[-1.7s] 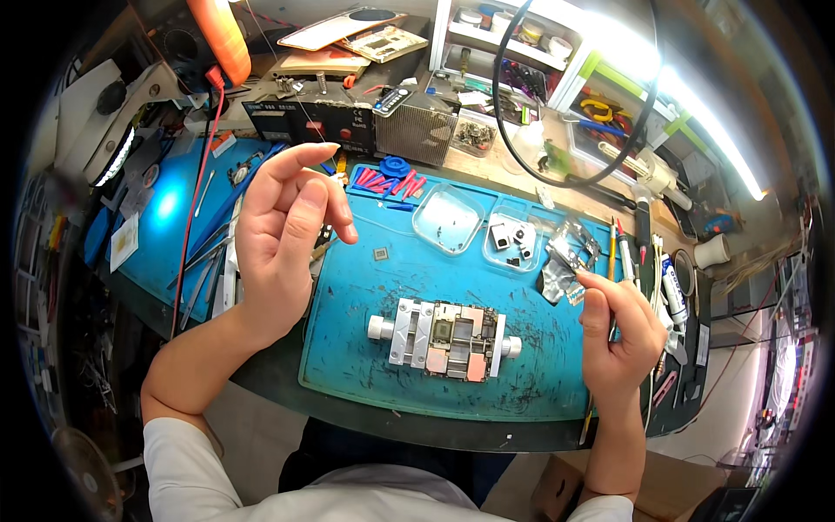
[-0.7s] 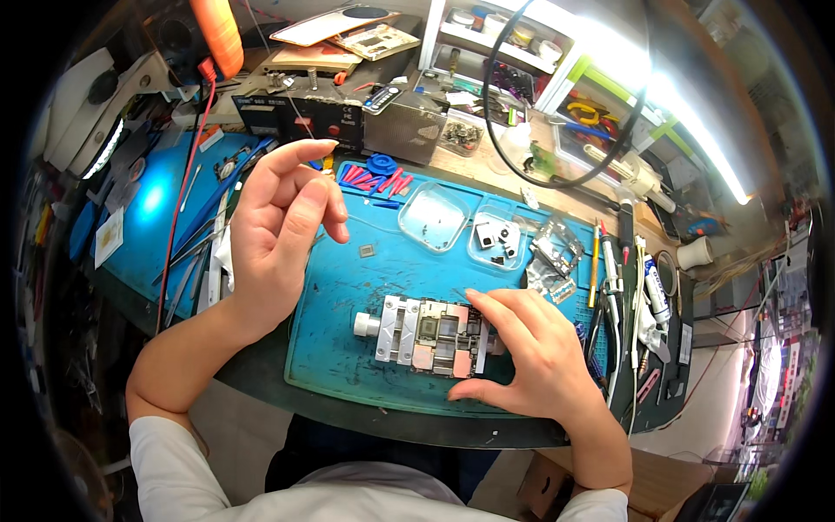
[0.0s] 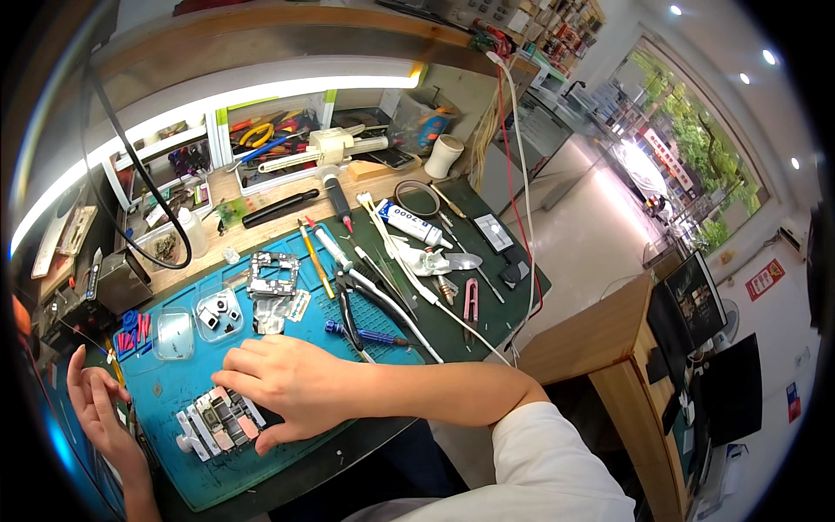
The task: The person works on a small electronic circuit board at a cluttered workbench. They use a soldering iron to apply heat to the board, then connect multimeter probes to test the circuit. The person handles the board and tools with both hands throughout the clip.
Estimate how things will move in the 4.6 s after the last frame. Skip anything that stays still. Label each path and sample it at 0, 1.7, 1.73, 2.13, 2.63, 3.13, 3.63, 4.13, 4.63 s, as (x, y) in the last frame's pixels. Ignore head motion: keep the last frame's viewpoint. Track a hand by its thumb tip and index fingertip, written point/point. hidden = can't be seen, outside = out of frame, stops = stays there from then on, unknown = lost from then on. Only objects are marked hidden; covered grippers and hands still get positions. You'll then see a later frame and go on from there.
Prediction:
left hand: (91, 378)/(81, 344) (113, 368)/(103, 334) (113, 368)/(103, 335) (118, 369)/(107, 336) (119, 369)/(107, 335) (121, 368)/(109, 337) (116, 364)/(104, 334) (147, 381)/(143, 373) (132, 369)/(128, 363)
right hand: (272, 451)/(221, 377) (289, 399)/(268, 367) (285, 401)/(262, 363) (281, 447)/(218, 373) (278, 441)/(219, 377) (277, 440)/(221, 375) (276, 442)/(221, 370) stops

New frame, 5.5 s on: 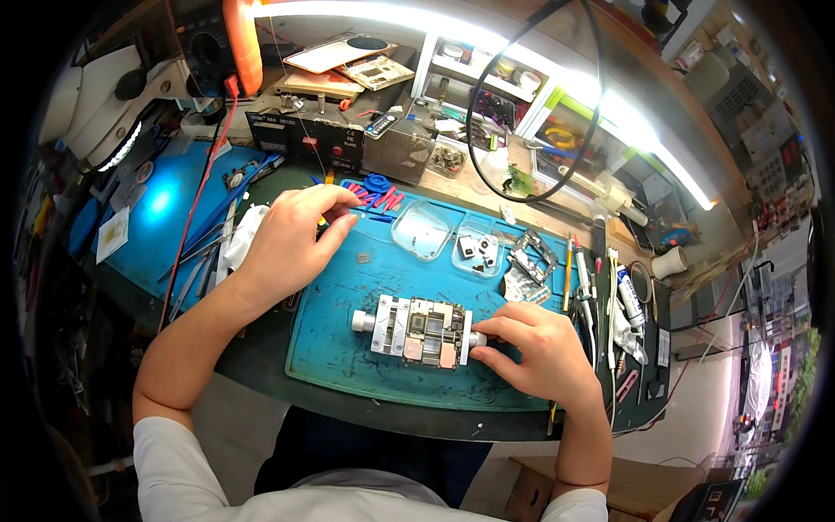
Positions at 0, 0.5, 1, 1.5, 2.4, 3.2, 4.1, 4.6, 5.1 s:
left hand: (350, 221)/(350, 207) (348, 226)/(348, 211) (345, 222)/(348, 208) (347, 223)/(351, 210) (358, 226)/(359, 213) (355, 222)/(357, 210) (343, 211)/(346, 198) (351, 260)/(359, 242) (300, 169)/(317, 151)
right hand: (479, 352)/(484, 332) (475, 354)/(485, 324) (480, 322)/(491, 272) (424, 377)/(443, 291) (433, 377)/(448, 289) (448, 364)/(472, 284) (558, 288)/(601, 240) (550, 286)/(584, 238) (543, 288)/(542, 263)

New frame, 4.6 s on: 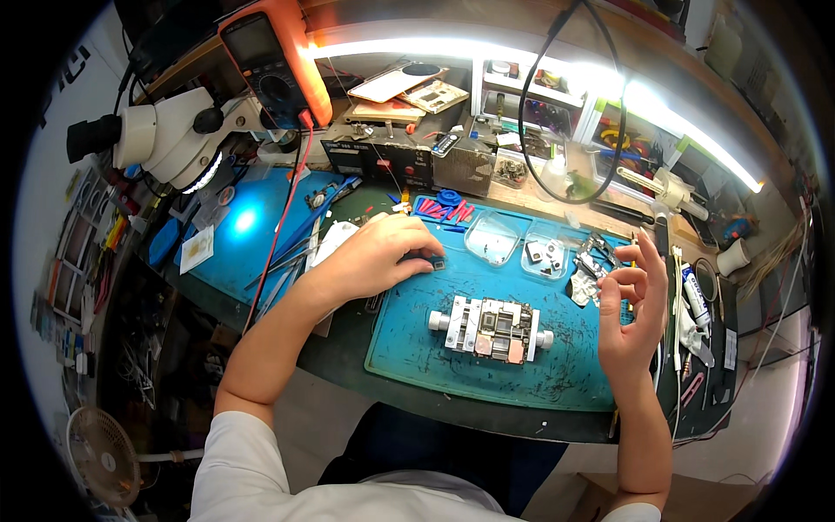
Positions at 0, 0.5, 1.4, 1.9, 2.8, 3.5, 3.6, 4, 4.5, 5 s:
left hand: (427, 268)/(434, 252) (376, 188)/(390, 172) (357, 188)/(366, 142) (369, 189)/(383, 156) (365, 205)/(376, 176) (359, 201)/(371, 173) (359, 202)/(371, 173) (365, 205)/(374, 174) (372, 203)/(381, 169) (375, 203)/(386, 173)
right hand: (611, 284)/(638, 233) (604, 286)/(602, 262) (623, 307)/(622, 282) (619, 293)/(619, 270) (619, 273)/(618, 254) (646, 254)/(652, 232) (647, 253)/(654, 231) (646, 260)/(648, 242) (623, 269)/(622, 251) (620, 271)/(617, 253)

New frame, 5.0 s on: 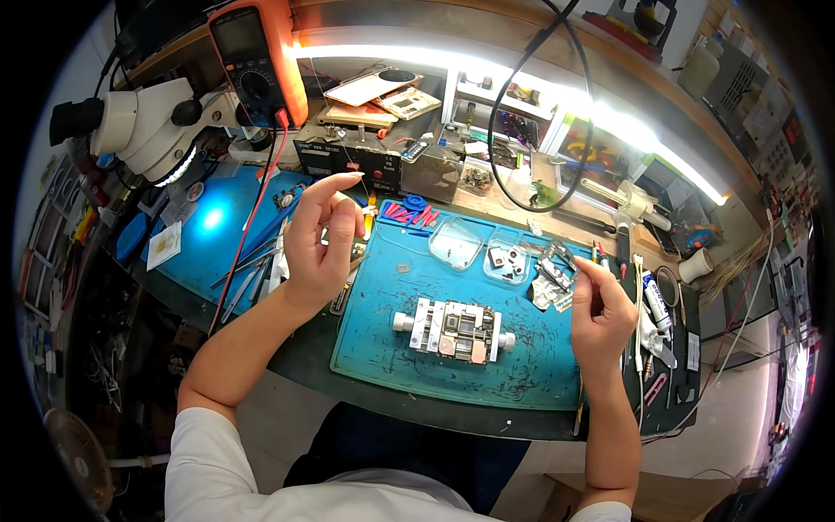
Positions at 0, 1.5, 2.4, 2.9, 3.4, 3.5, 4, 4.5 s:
right hand: (582, 277)/(579, 260) (580, 274)/(577, 259) (576, 275)/(573, 259) (574, 279)/(571, 264) (475, 377)/(497, 277) (468, 384)/(485, 284) (466, 372)/(477, 289) (466, 374)/(476, 291)

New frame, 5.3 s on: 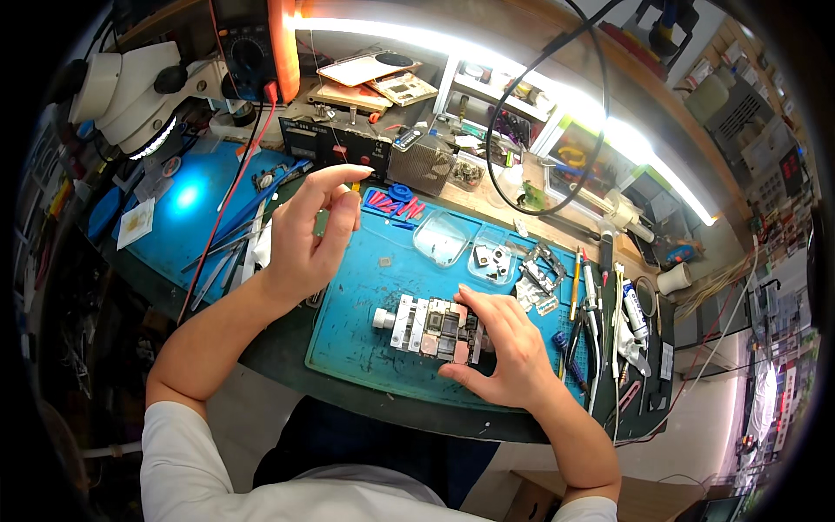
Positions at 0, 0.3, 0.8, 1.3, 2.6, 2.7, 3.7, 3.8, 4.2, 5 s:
small phone circuit board: (447, 331) (447, 331) (447, 331) (447, 331) (447, 331) (447, 331) (448, 330) (448, 331) (455, 328) (564, 365)
left hand: (349, 199)/(363, 171) (350, 199)/(364, 170) (349, 198)/(362, 170) (353, 198)/(365, 171) (354, 199)/(370, 176) (355, 199)/(371, 176) (354, 200)/(370, 175) (354, 200)/(370, 175) (358, 199)/(371, 177) (421, 355)/(457, 275)
right hand: (445, 370)/(464, 290) (444, 371)/(463, 289) (491, 347)/(504, 312) (488, 356)/(499, 337) (449, 371)/(466, 290) (449, 371)/(466, 289) (450, 368)/(463, 291) (450, 368)/(463, 291) (453, 366)/(478, 289) (553, 393)/(605, 342)

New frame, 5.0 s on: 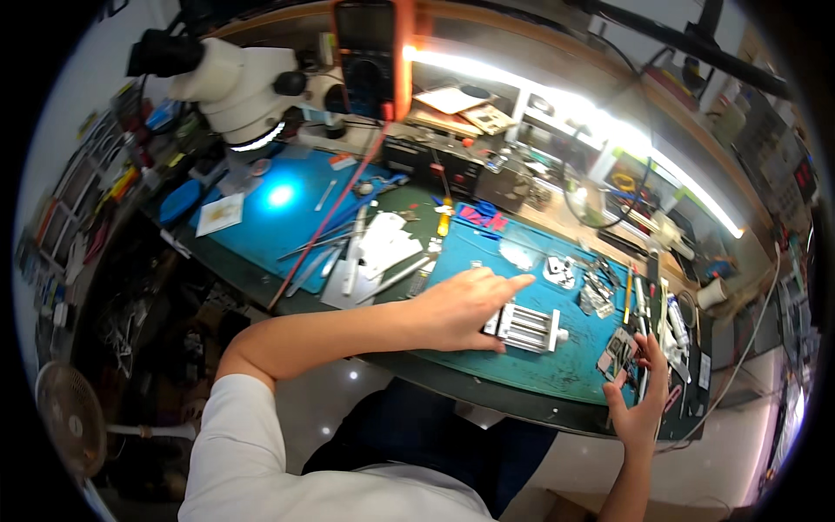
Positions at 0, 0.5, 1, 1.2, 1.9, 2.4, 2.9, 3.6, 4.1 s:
small phone circuit board: (617, 355) (540, 338) (535, 339) stops
silver metal board vise: (518, 326) (417, 306) (365, 293) (386, 300) (421, 327) (420, 331) (423, 332) (421, 332) (434, 324)
left hand: (496, 348)/(531, 277) (405, 337)/(406, 257) (357, 330)/(337, 246) (375, 339)/(360, 250) (402, 358)/(408, 275) (364, 336)/(363, 309) (383, 348)/(388, 322) (386, 358)/(381, 289) (396, 349)/(404, 268)
right hand: (607, 383)/(650, 336) (536, 365)/(568, 310) (532, 368)/(558, 317) (532, 367)/(559, 317) (535, 361)/(568, 315) (538, 360)/(574, 313) (542, 357)/(576, 312) (527, 369)/(565, 313) (530, 366)/(562, 315)

